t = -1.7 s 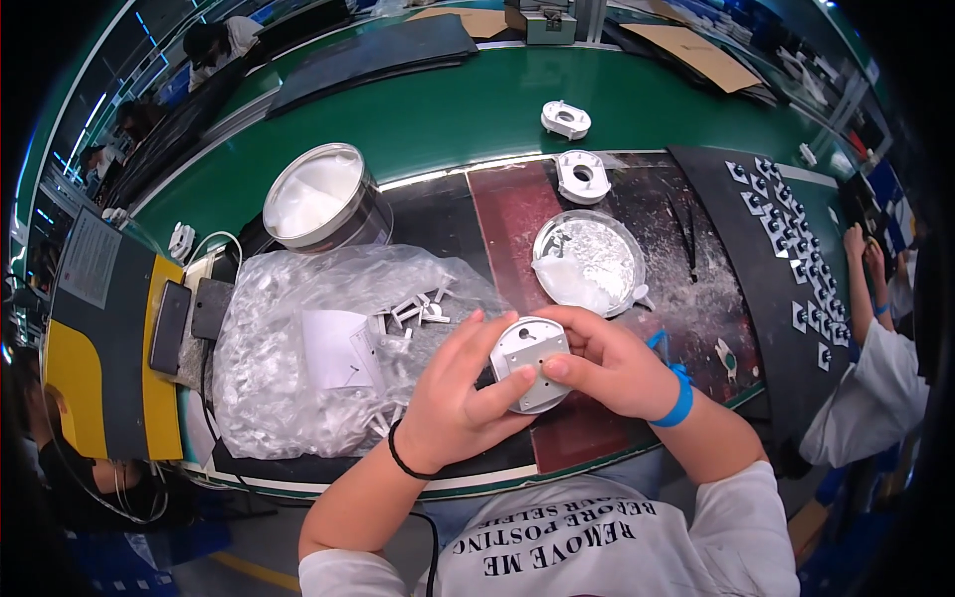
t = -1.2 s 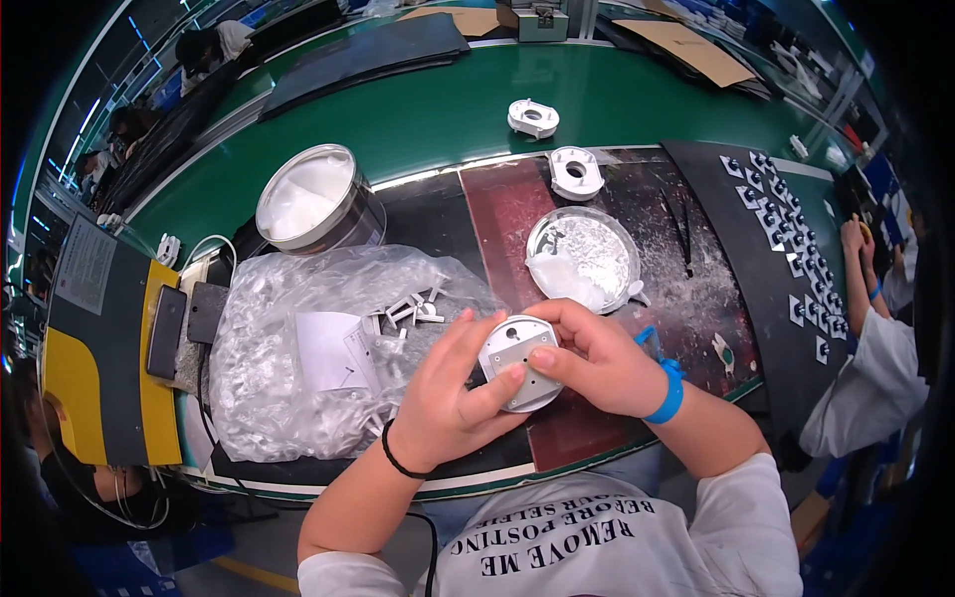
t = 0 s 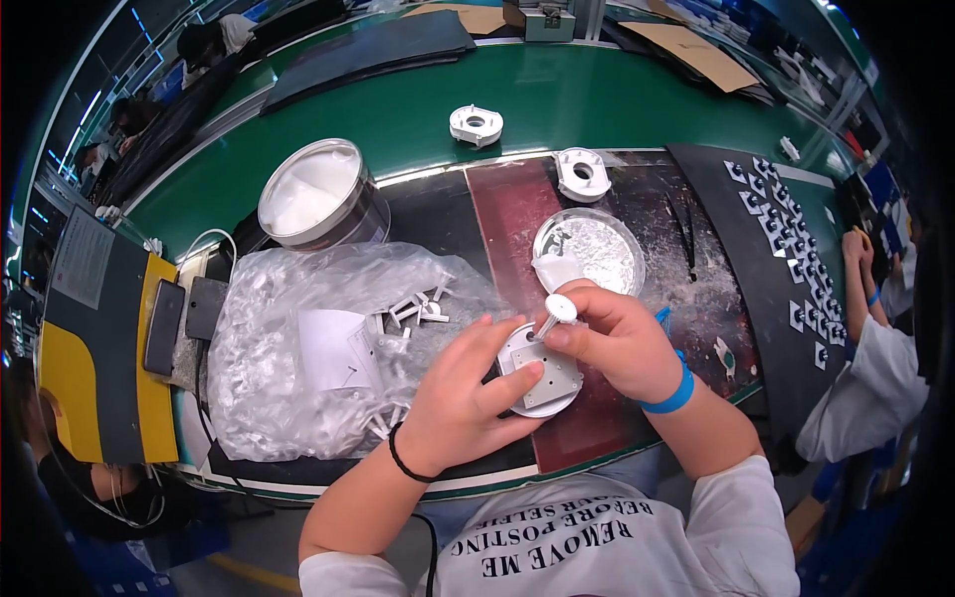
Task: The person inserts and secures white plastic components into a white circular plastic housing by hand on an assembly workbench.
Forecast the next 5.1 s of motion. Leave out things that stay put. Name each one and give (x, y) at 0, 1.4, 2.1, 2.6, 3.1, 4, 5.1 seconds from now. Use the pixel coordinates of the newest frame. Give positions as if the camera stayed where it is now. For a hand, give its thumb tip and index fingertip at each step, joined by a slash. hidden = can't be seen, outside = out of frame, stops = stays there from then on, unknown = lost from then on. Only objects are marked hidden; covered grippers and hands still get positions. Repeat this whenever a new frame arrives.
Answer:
white circular plastic housing: (540, 370) (491, 127) (378, 150) (217, 215) stops
white circular plastic housing: (476, 127) (476, 127) (381, 138) (542, 380) (558, 377) (527, 357) (525, 360)
square circuit board plate: (546, 375) (496, 118) (471, 120) (430, 124) stops
square circuit board plate: hidden hidden hidden hidden hidden (597, 355) (536, 374)
white flat-headed plastic pin: (555, 313) (493, 104) (467, 106) (427, 110) stops
left hand: (536, 414)/(545, 364) (526, 365)/(522, 319) (516, 364)/(513, 320) (542, 432)/(546, 372) (526, 417)/(534, 365) (536, 392)/(513, 335) (539, 408)/(529, 367)
right hand: (550, 339)/(533, 318) (504, 130)/(513, 127) (420, 169)/(418, 148) (601, 397)/(569, 359) (766, 330)/(790, 315) (602, 349)/(590, 315) (542, 371)/(524, 322)

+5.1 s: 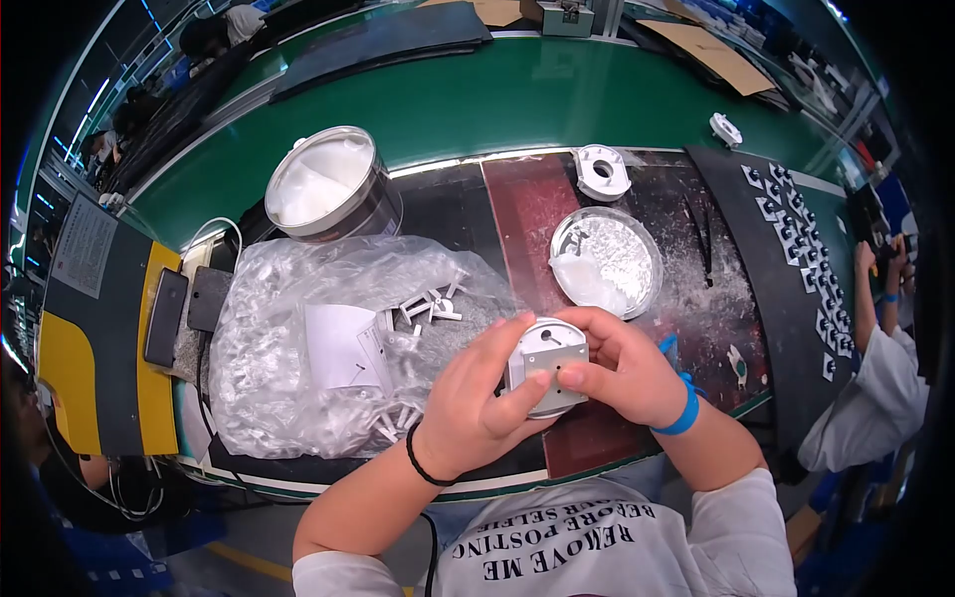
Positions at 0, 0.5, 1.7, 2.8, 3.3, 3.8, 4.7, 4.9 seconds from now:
white circular plastic housing: (546, 366) (479, 325) (453, 314) (509, 329) (510, 328) (557, 368) (557, 373) (552, 363)
square circuit board plate: (554, 378) (482, 318) (454, 303) (504, 323) (504, 323) (562, 368) (564, 374) (555, 363)
white flat-headed plastic pin: hidden hidden hidden (636, 268) (637, 261) (599, 297) (583, 323) (549, 321)
left hand: (553, 412)/(549, 372) (519, 368)/(463, 308) (497, 332)/(450, 282) (516, 372)/(480, 315) (518, 374)/(481, 315) (565, 417)/(555, 355) (571, 421)/(558, 359) (566, 413)/(548, 349)
right hand: (561, 375)/(542, 323) (555, 356)/(546, 318) (521, 384)/(514, 365) (624, 274)/(624, 269) (627, 267)/(626, 262) (594, 310)/(568, 295) (570, 339)/(557, 312) (578, 340)/(571, 281)

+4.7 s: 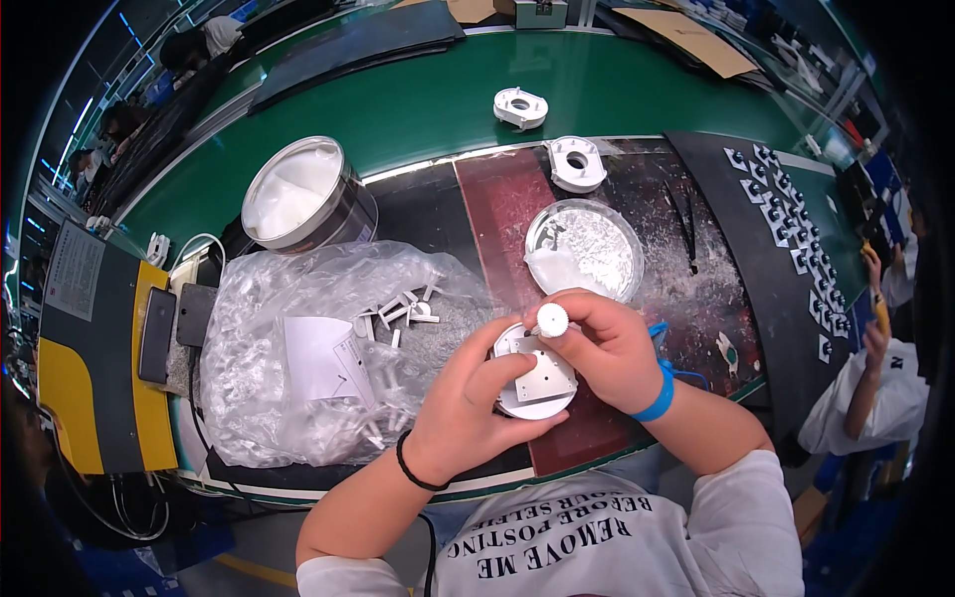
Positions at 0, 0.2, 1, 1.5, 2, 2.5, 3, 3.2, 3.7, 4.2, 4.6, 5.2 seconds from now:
white circular plastic housing: (533, 372) (523, 362) (596, 114) (545, 108) stops
white circular plastic housing: (519, 107) (519, 107) (519, 107) (400, 114) (493, 345) (534, 388) (532, 382) (528, 371) (502, 359) (504, 356) (514, 365) (514, 362)
square circuit board plate: (542, 372) (527, 362) (594, 103) (546, 97) stops
square circuit board plate: hidden hidden hidden hidden hidden hidden (793, 308) (733, 307) (512, 356) (518, 366) stops
white flat-headed plastic pin: (551, 321) (521, 319) (592, 89) (544, 82) stops
left hand: (554, 418)/(533, 357) (549, 410)/(521, 348) (527, 372)/(523, 325) (519, 374)/(522, 339) (531, 395)/(507, 323) (523, 430)/(535, 379) (521, 423)/(530, 370) (533, 412)/(532, 350) (530, 392)/(491, 324) (534, 403)/(526, 358) (541, 413)/(538, 365) (538, 409)/(527, 362)
right hand: (546, 336)/(532, 309) (554, 337)/(546, 277) (611, 103)/(620, 107) (433, 154)/(445, 119) (513, 329)/(491, 347) (771, 329)/(805, 299) (789, 316)/(792, 310) (739, 321)/(745, 307) (525, 358)/(519, 313) (532, 358)/(525, 290) (539, 372)/(513, 318) (536, 368)/(516, 312)

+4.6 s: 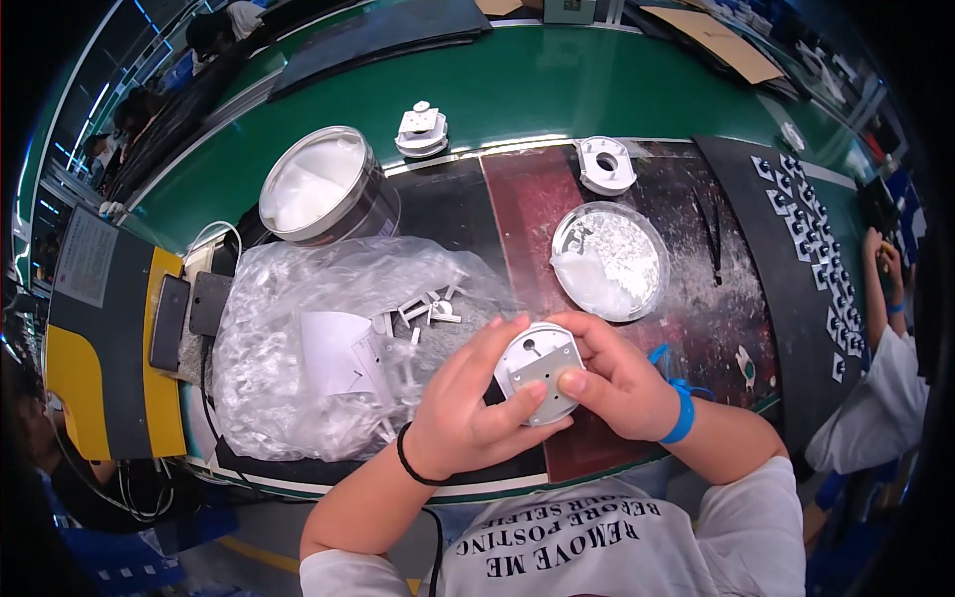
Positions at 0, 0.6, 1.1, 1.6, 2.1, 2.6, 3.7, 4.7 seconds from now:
white circular plastic housing: (537, 373) (541, 372) (373, 343) (399, 346) (446, 334) (453, 334) (473, 327) hidden
square circuit board plate: (546, 382) (541, 379) (397, 294) (436, 298) (448, 304) (455, 305) (455, 332) hidden
left hand: (560, 420)/(563, 377) (557, 417)/(552, 372) (461, 345)/(374, 301) (487, 352)/(415, 304) (492, 353)/(431, 306) (496, 356)/(439, 305) (491, 386)/(446, 323) unknown
right hand: (562, 381)/(538, 323) (559, 377)/(540, 317) (472, 399)/(460, 369) (463, 450)/(465, 431) (523, 349)/(514, 328) (525, 361)/(521, 344) (613, 270)/(615, 270) (615, 269)/(618, 271)

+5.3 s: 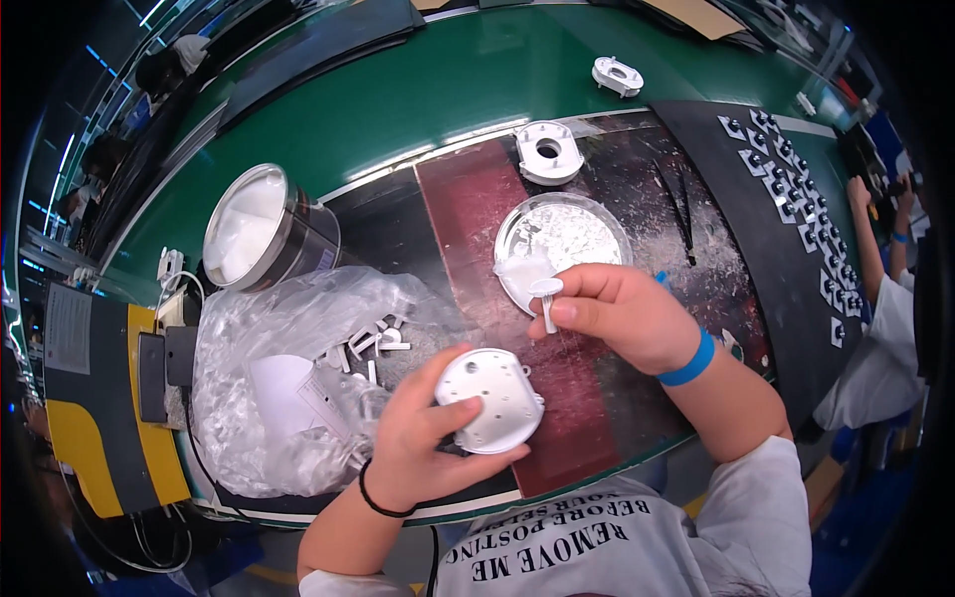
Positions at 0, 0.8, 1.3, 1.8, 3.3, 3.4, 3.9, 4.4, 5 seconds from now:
white circular plastic housing: (488, 400) (512, 399) (511, 400) (509, 401) (474, 172) (541, 99) (524, 91) (554, 82) (461, 93)
white circular plastic housing: (616, 76) (616, 76) (616, 76) (616, 76) (616, 76) (616, 76) (616, 76) (616, 76) (287, 169)
white circular plastic housing: (548, 154) (548, 154) (548, 154) (548, 154) (548, 154) (548, 154) (542, 128) (549, 129) (540, 157)
square circuit board plate: (494, 406) (520, 401) (519, 401) (517, 402) (466, 163) (538, 86) (519, 81) (553, 73) (459, 80)
white flat-headed plastic pin: (548, 300) (505, 337) (508, 335) (505, 350) (468, 125) (534, 64) (513, 64) (552, 58) (461, 64)
left hand: (515, 449)/(485, 394) (535, 444)/(508, 393) (534, 444)/(507, 394) (532, 442)/(506, 393) (498, 396)/(425, 350) (501, 392)/(443, 346) (482, 385)/(456, 338) (484, 385)/(464, 340) (481, 385)/(470, 346)
right hand: (553, 313)/(530, 315) (517, 344)/(493, 340) (519, 344)/(497, 337) (515, 359)/(495, 345) (521, 167)/(541, 129) (563, 81)/(581, 82) (543, 67)/(553, 76) (557, 66)/(577, 64) (371, 164)/(350, 131)

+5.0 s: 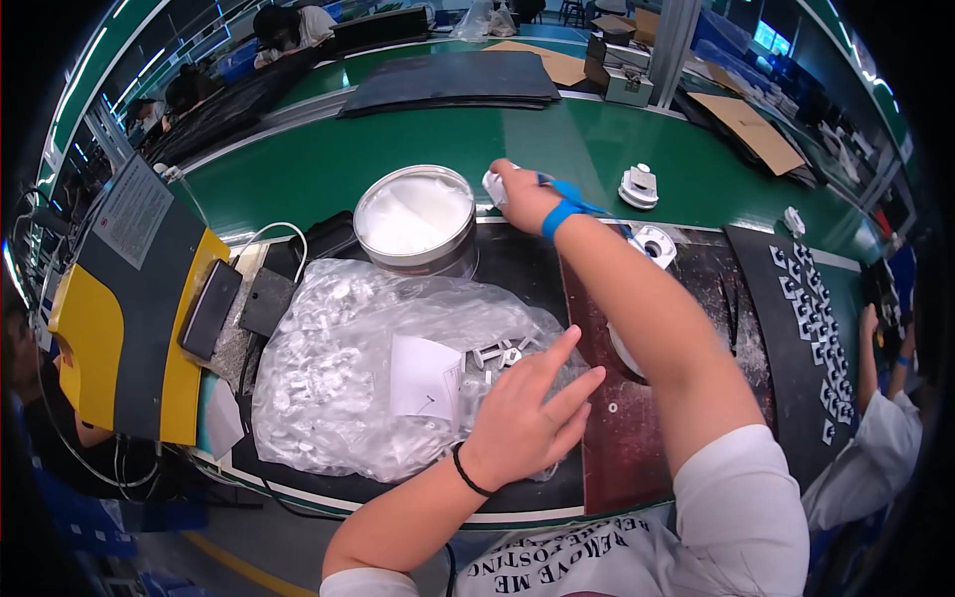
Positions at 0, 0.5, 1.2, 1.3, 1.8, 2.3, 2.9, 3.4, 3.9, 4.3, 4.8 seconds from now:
white circular plastic housing: (498, 187) (594, 412) (593, 412) (590, 412) (589, 399) (593, 401) (601, 409) (523, 344) (541, 353) (546, 359) (562, 372)
square circuit board plate: hidden hidden hidden hidden (668, 369) (595, 405) (600, 418) (496, 333) (517, 339) (519, 349) (534, 369)
white flat-headed plastic pin: hidden hidden hidden hidden hidden hidden hidden hidden hidden (589, 362) (647, 330)
left hand: (580, 409)/(598, 371) (593, 467)/(614, 405) (576, 454)/(599, 400) (578, 451)/(598, 398) (583, 438)/(580, 372) (586, 438)/(597, 396) (595, 448)/(610, 411) (546, 386)/(480, 332) (550, 389)/(499, 340) (552, 398)/(509, 347) (562, 427)/(536, 357)
right hand: (504, 207)/(494, 172) (618, 455)/(597, 370) (775, 322)/(796, 318) (777, 321)/(795, 318) (677, 360)/(671, 349) (602, 401)/(603, 368) (611, 407)/(581, 371) (547, 414)/(539, 396) (520, 400)/(516, 382) (604, 371)/(602, 357) (657, 336)/(653, 328)

